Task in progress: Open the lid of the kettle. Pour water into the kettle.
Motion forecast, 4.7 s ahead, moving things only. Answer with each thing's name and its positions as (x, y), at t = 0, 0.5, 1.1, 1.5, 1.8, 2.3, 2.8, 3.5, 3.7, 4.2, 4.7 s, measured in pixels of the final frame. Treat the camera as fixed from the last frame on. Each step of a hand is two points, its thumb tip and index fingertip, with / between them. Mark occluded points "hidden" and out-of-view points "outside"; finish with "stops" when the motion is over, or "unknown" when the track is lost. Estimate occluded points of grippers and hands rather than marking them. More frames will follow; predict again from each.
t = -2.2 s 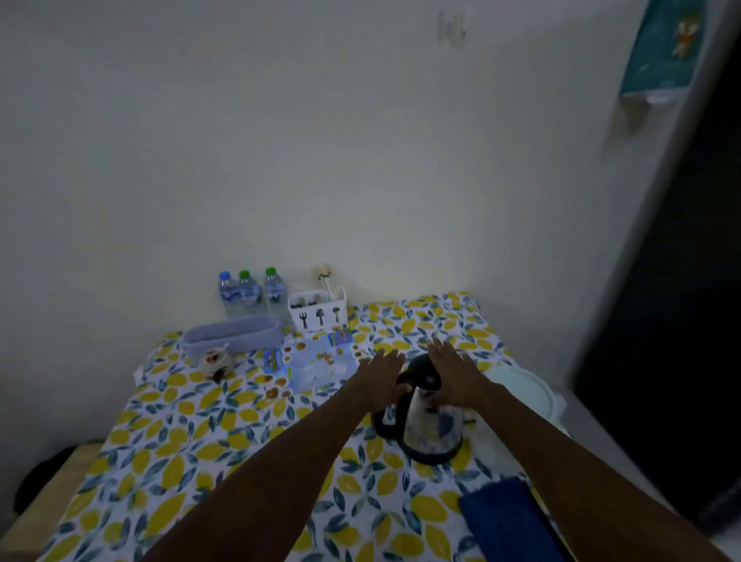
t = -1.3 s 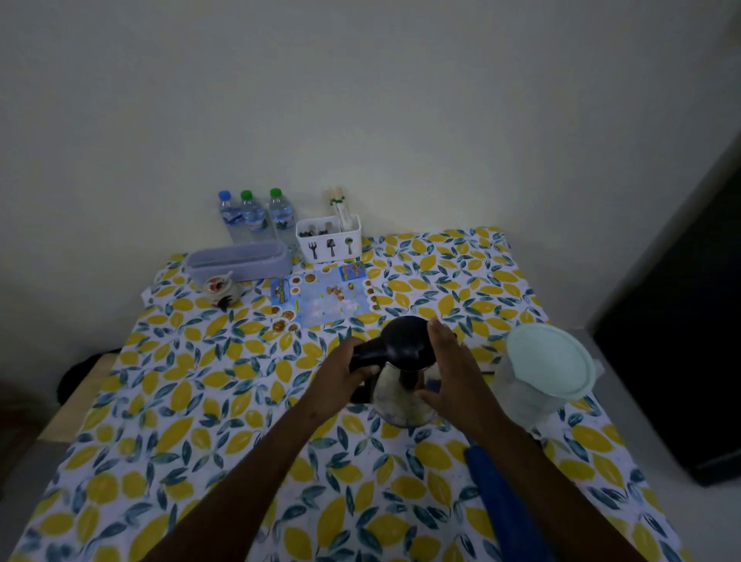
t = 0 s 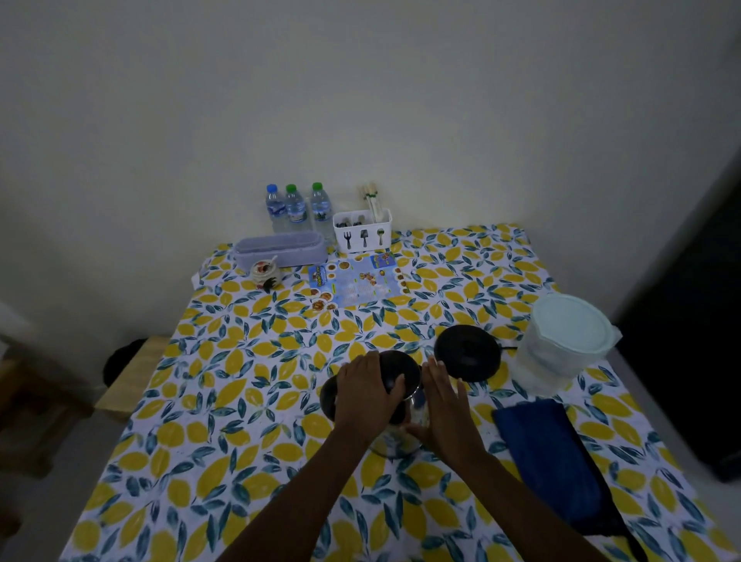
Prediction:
steel electric kettle with black lid and handle: (397, 411) (392, 411) (395, 409) (386, 400) stops
plastic pitcher with mint lid: (560, 344) (560, 344) (560, 344) (560, 344) (560, 344) (558, 341) (549, 344) (511, 362) (485, 369) (472, 364) (467, 358)
left hand: (399, 372)/(375, 351) (333, 365)/(340, 354) (360, 380)/(353, 351) (489, 389)/(488, 353) (563, 365)/(561, 335) (601, 361)/(579, 319) (571, 364)/(581, 314) (540, 390)/(543, 323) (517, 398)/(508, 328) (501, 393)/(471, 323) (489, 382)/(447, 319)
right hand: (397, 431)/(427, 374) (401, 429)/(427, 371) (408, 433)/(432, 377) (512, 432)/(546, 393) (595, 400)/(628, 372) (607, 326)/(600, 335) (586, 331)/(612, 351) (558, 347)/(585, 374) (531, 346)/(559, 373) (496, 323)/(513, 346) (472, 313)/(490, 331)

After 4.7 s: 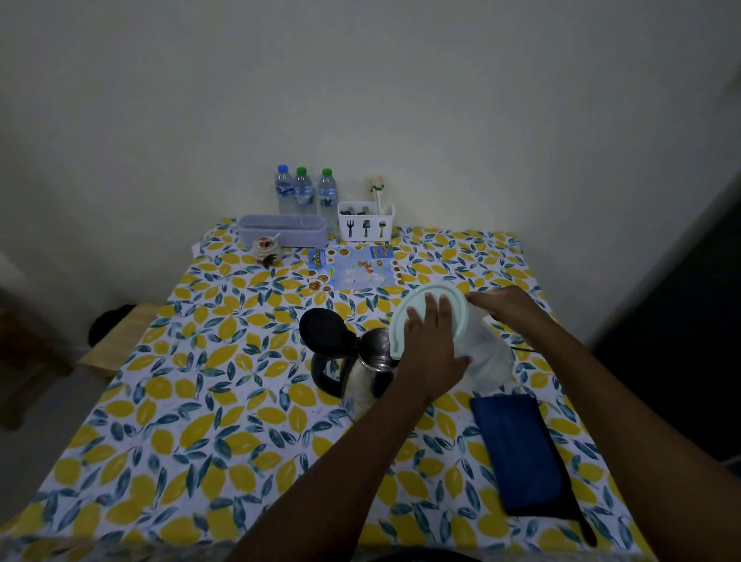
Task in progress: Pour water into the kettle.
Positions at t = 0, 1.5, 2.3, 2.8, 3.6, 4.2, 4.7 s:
plastic pitcher with mint lid: (454, 338) (452, 335) (498, 354) (555, 346) (561, 334) stops
left hand: (471, 358)/(440, 298) (470, 356)/(438, 297) (517, 378)/(517, 318) (566, 368)/(581, 321) (582, 363)/(589, 327) (540, 361)/(541, 332) (415, 364)/(415, 343)
right hand: (463, 295)/(478, 314) (459, 292)/(471, 310) (534, 328)/(546, 351) (594, 338)/(607, 356) (601, 325)/(590, 337) (564, 383)/(592, 366) (423, 409)/(449, 359)

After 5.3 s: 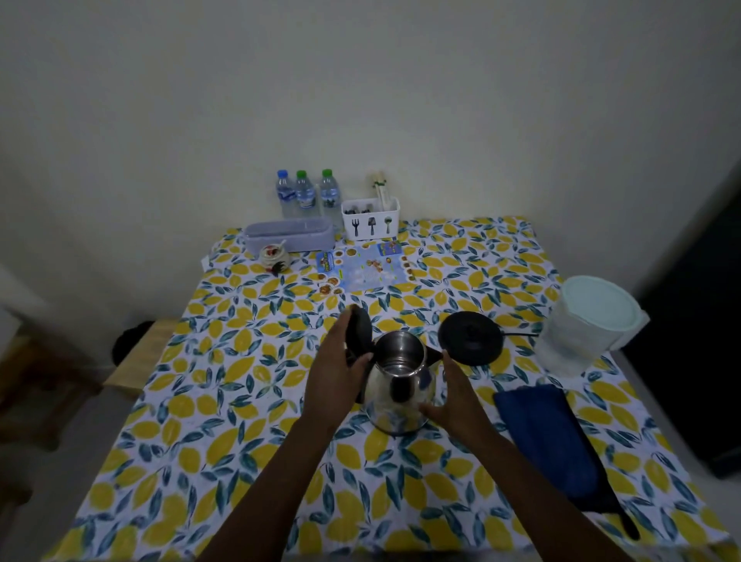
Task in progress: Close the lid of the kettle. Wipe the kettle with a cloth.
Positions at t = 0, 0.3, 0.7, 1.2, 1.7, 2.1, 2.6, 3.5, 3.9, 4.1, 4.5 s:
blue cloth with black edge: (553, 444) (553, 444) (553, 444) (553, 444) (553, 443) (547, 436) (473, 365) (404, 358) (428, 353) (433, 356) (434, 386)
left hand: (370, 351)/(347, 307) (419, 360)/(419, 341) (419, 361)/(420, 348) (495, 406)/(495, 386) (503, 417)/(499, 398) (501, 395)/(497, 374) (394, 352)/(389, 335) (371, 350)/(364, 353) (398, 354)/(374, 351) (398, 353)/(376, 344) (395, 357)/(379, 345)
right hand: (414, 406)/(444, 353) (417, 408)/(443, 357) (431, 418)/(452, 367) (507, 443)/(524, 404) (529, 449)/(530, 419) (543, 425)/(537, 405) (474, 346)/(473, 326) (391, 335)/(389, 329) (404, 315)/(404, 323) (412, 321)/(409, 326) (428, 342)/(415, 348)

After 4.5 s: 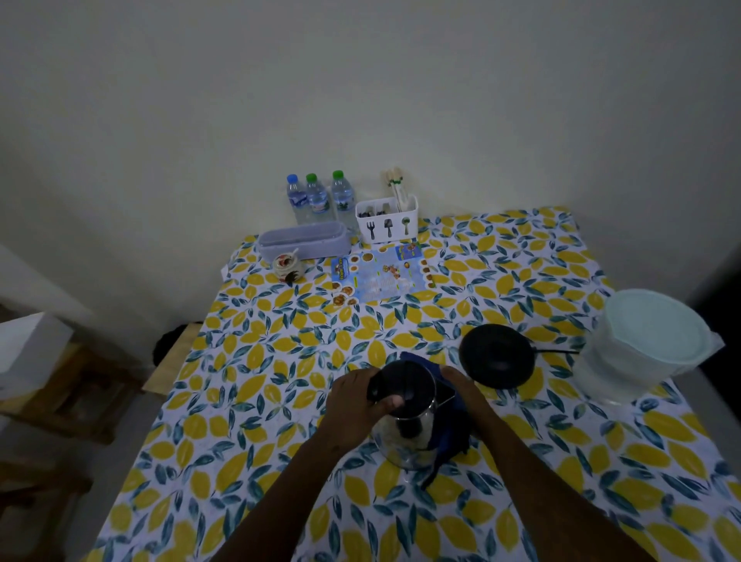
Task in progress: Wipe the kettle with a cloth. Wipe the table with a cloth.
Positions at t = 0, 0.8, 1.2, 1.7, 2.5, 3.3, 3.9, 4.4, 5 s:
steel electric kettle with black lid and handle: (406, 419) (407, 412) (404, 414) (402, 358) stops
blue cloth with black edge: (448, 419) (421, 454) (437, 463) (463, 428) (454, 438) (418, 455) (449, 431) (387, 458) (463, 435)
left hand: (398, 395)/(383, 376) (396, 396)/(380, 377) (370, 404)/(361, 386) (365, 356)/(361, 354) (361, 447)/(345, 410) (362, 532)/(336, 463) stops
right hand: (442, 369)/(428, 373) (392, 457)/(454, 427) (440, 458)/(451, 428) (465, 437)/(470, 403) (421, 459)/(430, 425) (418, 478)/(406, 450) (441, 445)/(432, 420) (383, 480)/(372, 453) (455, 445)/(450, 419)

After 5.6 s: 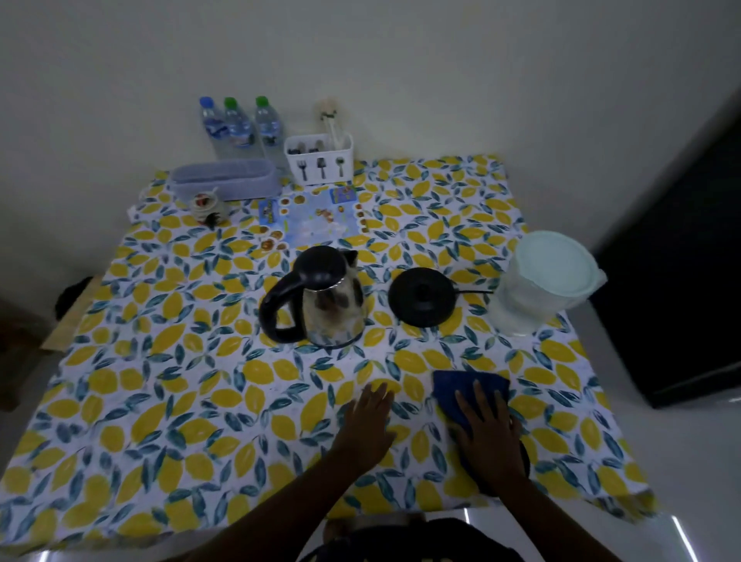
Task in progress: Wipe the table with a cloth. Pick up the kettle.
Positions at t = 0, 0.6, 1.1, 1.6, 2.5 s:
steel electric kettle with black lid and handle: (328, 298) (328, 298) (324, 299) (335, 290) (421, 272)
blue cloth with black edge: (477, 415) (485, 383) stops
left hand: (396, 428)/(390, 387) (375, 383)/(362, 352) (285, 311)/(266, 287) (312, 278)/(307, 270) (403, 246)/(398, 239)
right hand: (451, 421)/(459, 398) (423, 389)/(428, 366) (314, 297)/(319, 248) (335, 290)/(340, 240) (421, 272)/(439, 229)

